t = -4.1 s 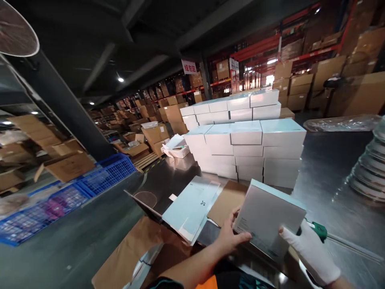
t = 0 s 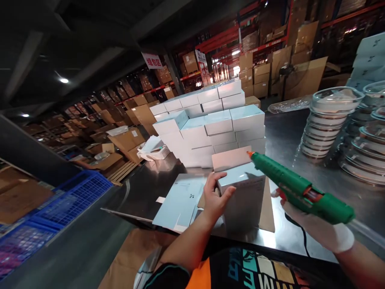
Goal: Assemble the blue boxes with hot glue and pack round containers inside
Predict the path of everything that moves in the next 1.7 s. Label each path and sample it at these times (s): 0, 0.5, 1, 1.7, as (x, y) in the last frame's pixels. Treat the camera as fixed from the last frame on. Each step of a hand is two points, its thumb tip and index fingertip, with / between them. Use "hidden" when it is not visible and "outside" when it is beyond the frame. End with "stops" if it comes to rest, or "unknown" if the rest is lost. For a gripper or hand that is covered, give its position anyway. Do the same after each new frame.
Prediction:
green hot glue gun: (298, 190) (283, 197) (272, 202) (272, 202)
left hand: (233, 185)/(226, 175) (241, 191)/(231, 177) unknown

